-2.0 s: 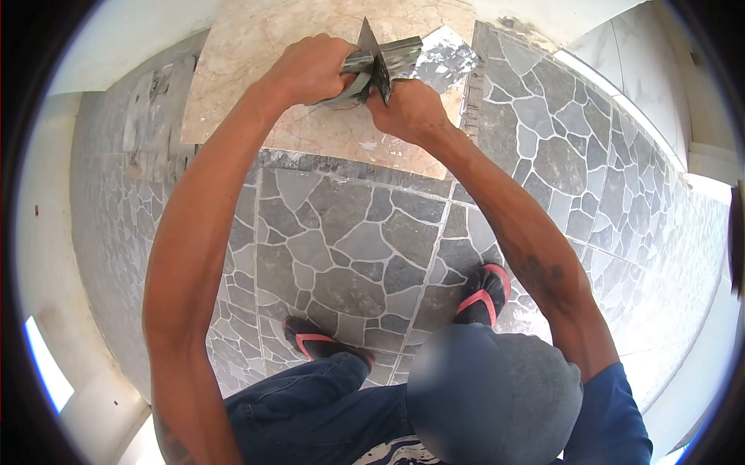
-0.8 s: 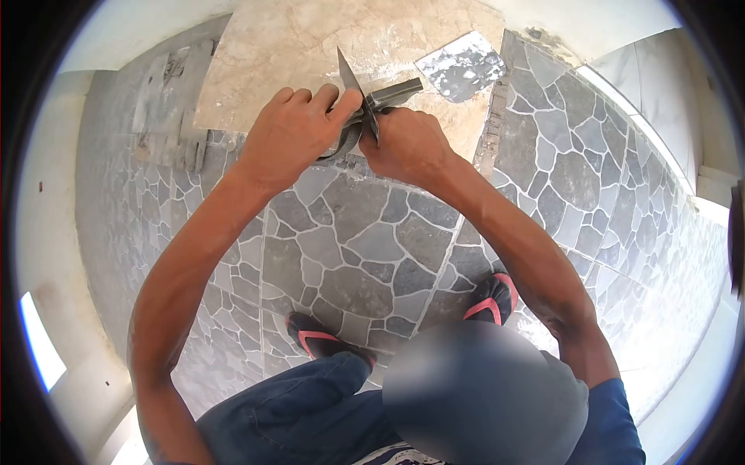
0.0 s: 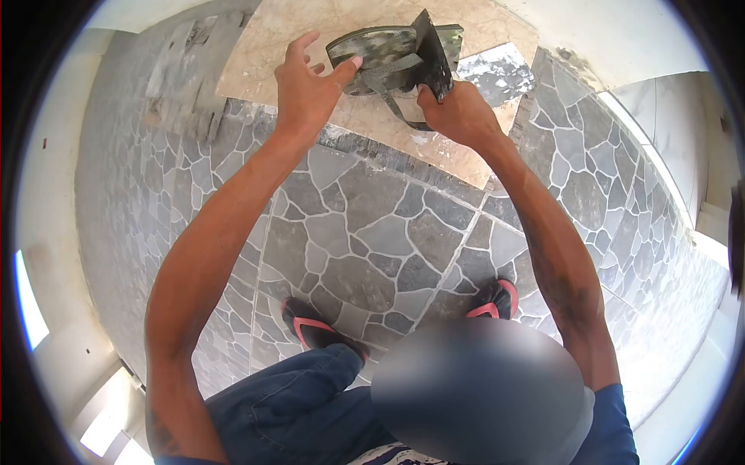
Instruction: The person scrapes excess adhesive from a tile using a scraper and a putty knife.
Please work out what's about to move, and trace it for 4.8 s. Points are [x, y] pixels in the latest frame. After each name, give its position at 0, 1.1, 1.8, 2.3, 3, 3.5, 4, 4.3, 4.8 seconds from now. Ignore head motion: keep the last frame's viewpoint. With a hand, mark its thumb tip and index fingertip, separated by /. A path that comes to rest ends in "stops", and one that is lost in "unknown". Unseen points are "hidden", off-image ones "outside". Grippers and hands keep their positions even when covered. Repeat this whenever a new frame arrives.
camouflage flip-flop with straps: [372, 56] [404, 81] [396, 76] [393, 70] [385, 62] [358, 59] [275, 160] [281, 203] [293, 200]
small dark rubber sole piece: hidden hidden hidden [496, 75] [500, 71] [497, 87] [497, 87] [497, 87] [453, 95]
black rectangular scraper blade: [432, 55] [440, 69] [436, 84] [426, 69] [418, 77] [414, 80] [424, 213] [430, 215] [439, 218]
left hand: [362, 57]/[330, 49] [400, 96]/[398, 81] [398, 87]/[391, 78] [395, 84]/[391, 74] [390, 78]/[386, 75] [358, 70]/[354, 65] [261, 138]/[274, 123] [282, 176]/[292, 170] [314, 166]/[323, 153]
right hand: [422, 90]/[438, 112] [439, 110]/[443, 119] [439, 119]/[441, 130] [439, 115]/[440, 120] [437, 119]/[436, 121] [432, 115]/[430, 113] [424, 218]/[434, 211] [440, 257]/[454, 241] [452, 115]/[473, 89]

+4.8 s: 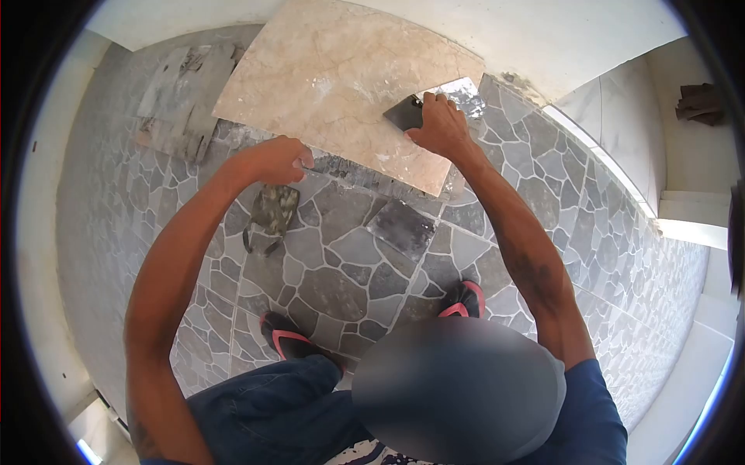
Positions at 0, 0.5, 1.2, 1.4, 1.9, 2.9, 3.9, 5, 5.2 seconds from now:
small dark rubber sole piece: [406, 113] [557, 173] [553, 177] [554, 178] [540, 190] [506, 191] stops
plaster-stained metal scraper blade: [462, 99] [462, 99] [462, 99] [462, 99] [462, 99] [462, 99] [463, 108] [338, 150] [343, 128]
large beige marble tile: [347, 88] [347, 88] [347, 88] [347, 88] [347, 88] [354, 86] [354, 112] [232, 232] [232, 215]
left hand: [296, 177]/[303, 168] [317, 192]/[325, 185] [345, 201]/[350, 193] [339, 202]/[344, 194] [342, 207]/[346, 197] [227, 94]/[210, 97] [226, 121]/[225, 142] [116, 338]/[125, 347] [90, 318]/[97, 321]
right hand: [408, 134]/[425, 113] [557, 181]/[559, 176] [557, 186]/[560, 181] [558, 186]/[561, 182] [538, 199]/[545, 195] [475, 117]/[473, 132] [469, 116]/[478, 135] [357, 161]/[375, 167] [363, 139]/[375, 149]

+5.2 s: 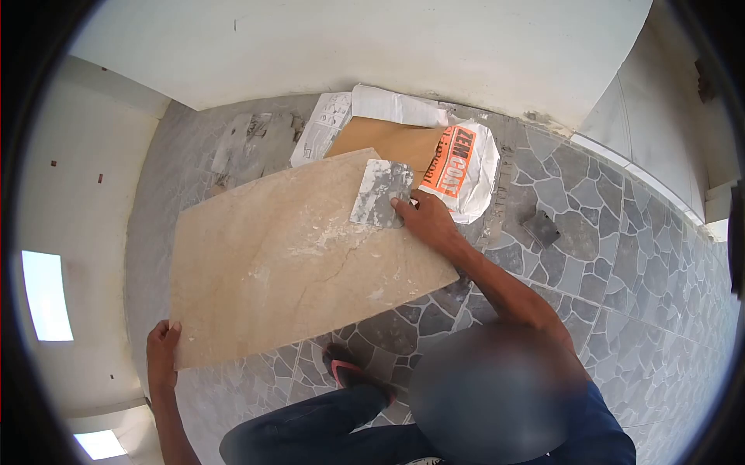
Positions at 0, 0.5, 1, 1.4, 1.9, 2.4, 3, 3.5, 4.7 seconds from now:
camouflage flip-flop with straps: [337, 260] [337, 260] [337, 260] [337, 260] [337, 260] [337, 260] [337, 260] [337, 260] [316, 161]
plaster-stained metal scraper blade: [382, 193] [394, 135] [421, 103] [429, 134] [457, 154] stops
large beige marble tile: [300, 262] [279, 158] [274, 146] [279, 139] [280, 150] [275, 232] [275, 316] [260, 267] [284, 253]
left hand: [175, 322]/[180, 326] [115, 178]/[115, 187] [138, 125]/[144, 135] [150, 123]/[155, 131] [164, 129]/[166, 135] [113, 278]/[119, 274] [235, 407]/[244, 411] [231, 347]/[239, 348] [245, 327]/[254, 329]
right hand: [395, 202]/[409, 208] [407, 139]/[405, 146] [443, 110]/[442, 109] [445, 123]/[445, 126] [428, 199]/[441, 196] [422, 239]/[420, 259] [335, 278]/[351, 283] [297, 217]/[314, 223] [278, 163]/[290, 158]

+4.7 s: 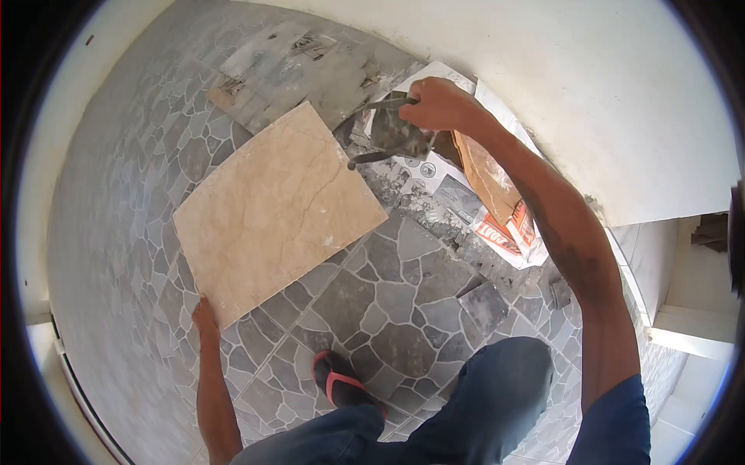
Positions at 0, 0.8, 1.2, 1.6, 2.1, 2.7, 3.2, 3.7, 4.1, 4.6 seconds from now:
camouflage flip-flop with straps: [398, 128] [327, 53] stops
black rectangular scraper blade: [484, 306] [484, 306] [484, 306] [484, 306] [484, 306] [484, 306] [484, 306] [483, 305] [530, 272] [518, 290]
plaster-stained metal scraper blade: [542, 206] [542, 206] [542, 206] [542, 206] [540, 203] [555, 194] [515, 182] [515, 182] [514, 167] [510, 159]
large beige marble tile: [277, 212] [272, 212] [270, 212] [303, 217] [418, 244] stops
white and orange paper skim coat bag: [466, 174] [466, 174] [468, 163] [470, 165] [482, 170] [483, 170] [488, 177] [497, 173] stops
left hand: [201, 294]/[209, 298] [209, 295]/[215, 306] [213, 297]/[209, 306] [254, 216]/[239, 194] [471, 209]/[520, 176] [471, 194]/[499, 182] [469, 216]/[492, 200] [469, 218]/[490, 200] [523, 200]/[518, 175] [525, 199]/[512, 163]
right hand: [405, 115]/[416, 116] [549, 140]/[546, 154] [557, 159]/[554, 164] [548, 184]/[546, 179] [548, 220]/[562, 212] [578, 180]/[580, 194] [549, 229]/[546, 240] [503, 311]/[508, 305] [546, 288]/[541, 290] [537, 307]/[531, 301]

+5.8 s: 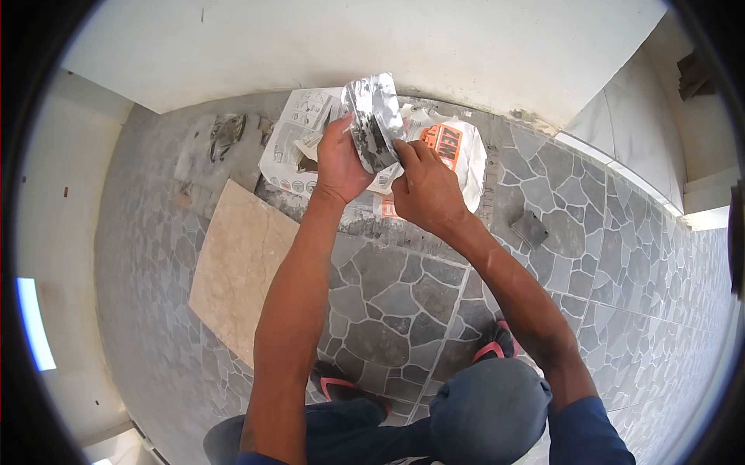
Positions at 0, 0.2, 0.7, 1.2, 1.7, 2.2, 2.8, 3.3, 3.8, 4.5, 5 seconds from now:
black rectangular scraper blade: [384, 142] [383, 145] [366, 169] [347, 171] [358, 161] [340, 160] [338, 146] [347, 141] [352, 138] [417, 172] [452, 147]
plaster-stained metal scraper blade: [371, 116] [359, 116] [355, 126] [337, 130] [342, 134] [341, 128] [344, 131] [359, 156] [374, 179] [370, 154] [402, 149]
left hand: [348, 116]/[381, 104] [330, 108]/[369, 93] [320, 130]/[366, 108] [309, 138]/[347, 113] [315, 138]/[354, 116] [302, 140]/[346, 113] [334, 158]/[355, 133] [334, 153]/[366, 144] [351, 152]/[367, 147] [336, 155]/[328, 153] [401, 187]/[382, 118]
right hand: [402, 174]/[398, 147] [400, 177]/[393, 147] [382, 191]/[372, 162] [366, 190]/[354, 159] [377, 178]/[374, 159] [363, 188]/[354, 162] [350, 169]/[344, 153] [349, 153]/[359, 153] [362, 135]/[367, 138] [409, 148]/[412, 160] [434, 113]/[434, 123]

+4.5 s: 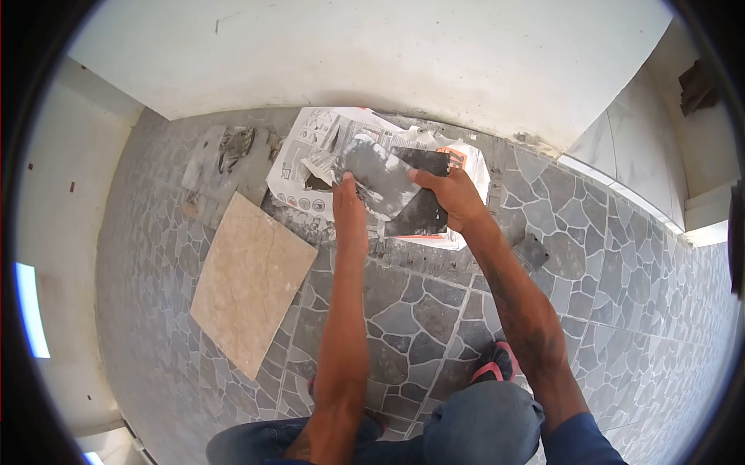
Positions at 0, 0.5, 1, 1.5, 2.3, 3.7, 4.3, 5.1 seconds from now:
black rectangular scraper blade: [421, 195] [451, 171] [358, 201] [358, 172] [366, 176] [404, 111] [426, 145] [429, 172]
plaster-stained metal scraper blade: [376, 176] [409, 173] [336, 151] [333, 147] [348, 162] [371, 178] [352, 158] [367, 184]
left hand: [343, 176]/[336, 173] [405, 210]/[389, 141] [310, 163]/[353, 139] [317, 164]/[366, 147] [332, 156]/[360, 145] [336, 158]/[345, 162] [327, 141]/[333, 150] [251, 259]/[247, 260]
right hand: [414, 171]/[417, 183] [440, 138]/[439, 147] [374, 222]/[366, 195] [371, 202]/[364, 177] [381, 196]/[374, 173] [403, 119]/[412, 116] [434, 139]/[439, 144] [527, 267]/[540, 237]

